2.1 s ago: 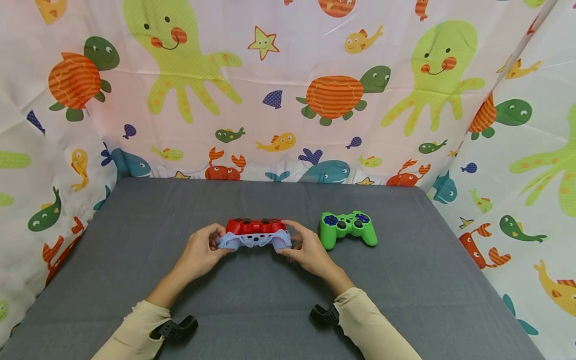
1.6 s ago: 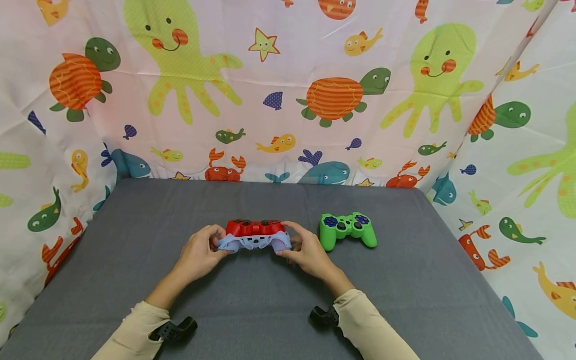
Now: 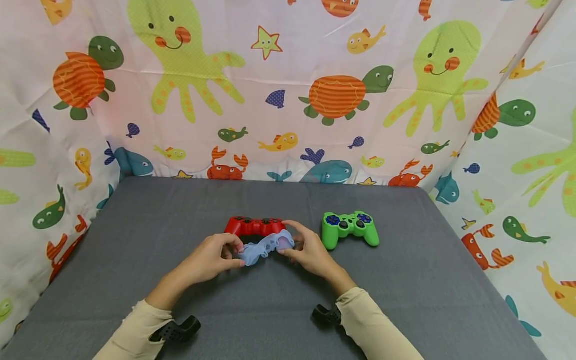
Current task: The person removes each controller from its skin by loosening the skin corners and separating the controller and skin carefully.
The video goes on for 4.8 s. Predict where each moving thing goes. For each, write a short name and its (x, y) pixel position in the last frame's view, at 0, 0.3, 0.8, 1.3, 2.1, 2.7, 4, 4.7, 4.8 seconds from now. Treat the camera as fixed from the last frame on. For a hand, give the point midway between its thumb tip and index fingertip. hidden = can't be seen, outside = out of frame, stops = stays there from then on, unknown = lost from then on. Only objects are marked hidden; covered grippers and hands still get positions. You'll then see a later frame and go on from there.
left hand: (246, 258) (245, 251) (239, 236) (237, 228) stops
right hand: (283, 237) (282, 237) (282, 237) (282, 237) (281, 238) (281, 239) (288, 247) (289, 254) (289, 254)

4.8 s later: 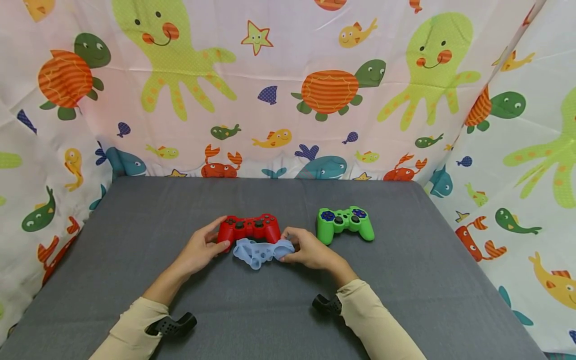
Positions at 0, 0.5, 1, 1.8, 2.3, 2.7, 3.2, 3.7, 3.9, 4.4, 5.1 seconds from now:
red game controller: (248, 226) (247, 225) (235, 221) (210, 216) (203, 220) stops
left hand: (233, 228) (231, 227) (218, 222) (191, 217) (185, 218) (186, 219) (183, 219) (183, 210) (202, 215) (245, 236) (253, 241)

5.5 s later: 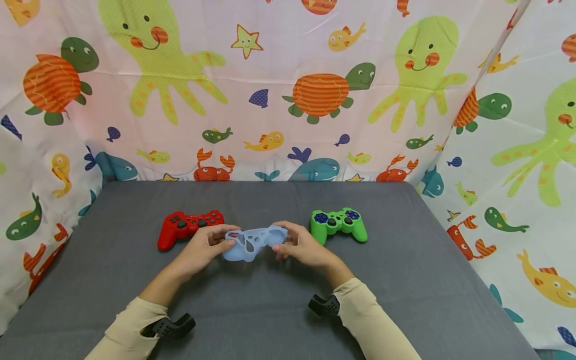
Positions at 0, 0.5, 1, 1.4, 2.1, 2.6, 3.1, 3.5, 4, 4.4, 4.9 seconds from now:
light blue silicone controller skin: (255, 240) (254, 234) (257, 236) (262, 247) (252, 238) (252, 235) (253, 232) (252, 234) (250, 231) (248, 230) (243, 232)
left hand: (241, 236) (237, 228) (236, 238) (240, 245) (232, 222) (232, 222) (231, 221) (231, 222) (231, 222) (231, 224) (223, 224)
right hand: (273, 238) (279, 225) (288, 221) (290, 230) (278, 230) (285, 233) (286, 230) (280, 227) (280, 221) (277, 224) (274, 229)

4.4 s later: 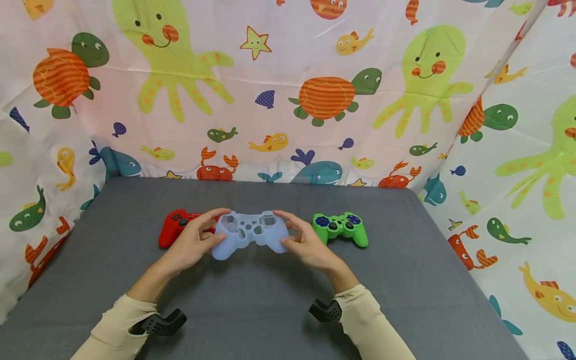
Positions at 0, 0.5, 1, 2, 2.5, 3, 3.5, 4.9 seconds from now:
light blue silicone controller skin: (249, 230) (245, 233) (232, 237) (184, 257) (158, 270) (134, 276) (123, 278) (121, 285)
left hand: (233, 224) (226, 224) (212, 230) (164, 247) (137, 257) (118, 261) (109, 263) (104, 273)
right hand: (279, 225) (276, 230) (266, 237) (224, 257) (197, 269) (175, 278) (165, 280) (159, 280)

